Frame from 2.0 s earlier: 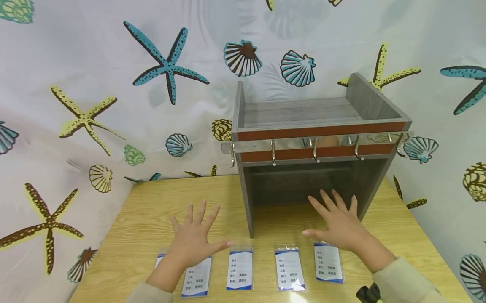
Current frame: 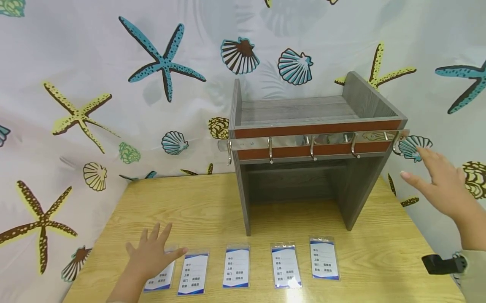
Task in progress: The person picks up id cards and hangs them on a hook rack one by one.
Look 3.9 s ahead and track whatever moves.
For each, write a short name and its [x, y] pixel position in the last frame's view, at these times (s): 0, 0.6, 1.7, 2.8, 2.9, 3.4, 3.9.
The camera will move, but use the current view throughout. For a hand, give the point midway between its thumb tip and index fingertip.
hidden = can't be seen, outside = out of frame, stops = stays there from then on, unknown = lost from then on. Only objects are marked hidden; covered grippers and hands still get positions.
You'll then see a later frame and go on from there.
left hand: [174, 227] [169, 234] [156, 253] [156, 256] [156, 256] [145, 254] [145, 248]
right hand: [381, 157] [374, 125] [362, 118] stops

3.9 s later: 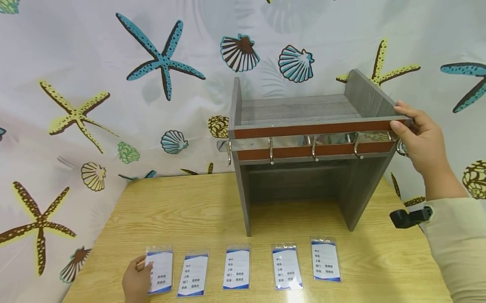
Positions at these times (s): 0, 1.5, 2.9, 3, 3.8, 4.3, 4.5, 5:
white and blue ID card in clear sleeve: [159, 270] [188, 233] [223, 215] [224, 214] [230, 203] [231, 197] stops
left hand: [145, 249] [169, 211] [200, 191] [201, 189] [206, 177] [211, 173] [211, 170] [213, 167]

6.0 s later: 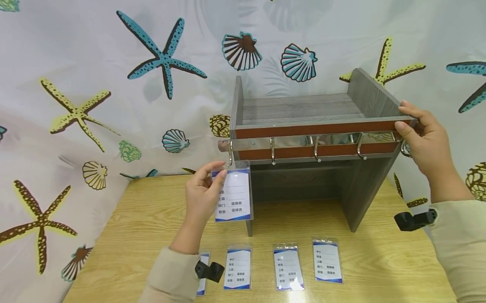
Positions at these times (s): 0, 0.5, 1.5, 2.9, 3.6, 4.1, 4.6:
white and blue ID card in clear sleeve: [232, 191] [232, 186] [232, 180] stops
left hand: [215, 166] [214, 162] [205, 183] [190, 226] [187, 239] [191, 244] [191, 246]

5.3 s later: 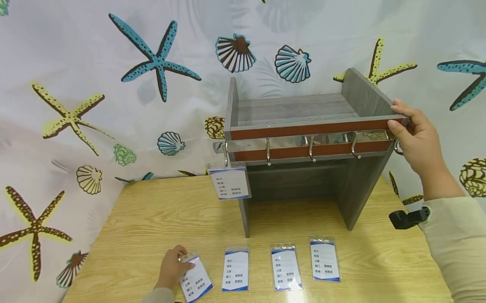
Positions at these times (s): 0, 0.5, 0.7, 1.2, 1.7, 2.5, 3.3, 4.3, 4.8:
white and blue ID card in clear sleeve: [194, 278] [189, 270] [190, 265] [197, 252] [206, 241] [234, 226] [262, 200] [271, 191] [270, 188]
left hand: [183, 248] [176, 238] [177, 233] [182, 223] [192, 214] [218, 201] [244, 175] [254, 162] [254, 162]

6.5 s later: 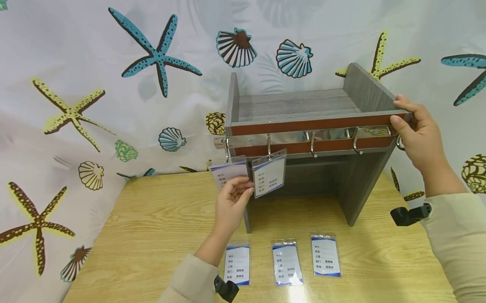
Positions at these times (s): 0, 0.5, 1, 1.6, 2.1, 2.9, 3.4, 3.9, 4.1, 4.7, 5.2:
white and blue ID card in clear sleeve: [237, 264] [237, 264] [237, 264] [237, 264] [238, 263] [239, 265] [237, 261] [248, 249] [255, 246] [275, 233] [296, 214]
left hand: [238, 181] [234, 206] [226, 221] [223, 232] [225, 237] [224, 240] [220, 230] [229, 220] [236, 217] [256, 204] [273, 187]

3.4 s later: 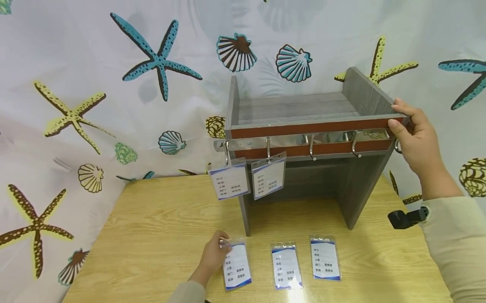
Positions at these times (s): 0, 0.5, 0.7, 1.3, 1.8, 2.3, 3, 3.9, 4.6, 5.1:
white and blue ID card in clear sleeve: [236, 264] [247, 252] [255, 248] [274, 236] [293, 218] [307, 200] [315, 186] [314, 186] [313, 179] [312, 176]
left hand: [219, 233] [228, 223] [235, 220] [255, 207] [272, 190] [284, 174] [292, 158] [292, 157] [291, 157] [284, 166]

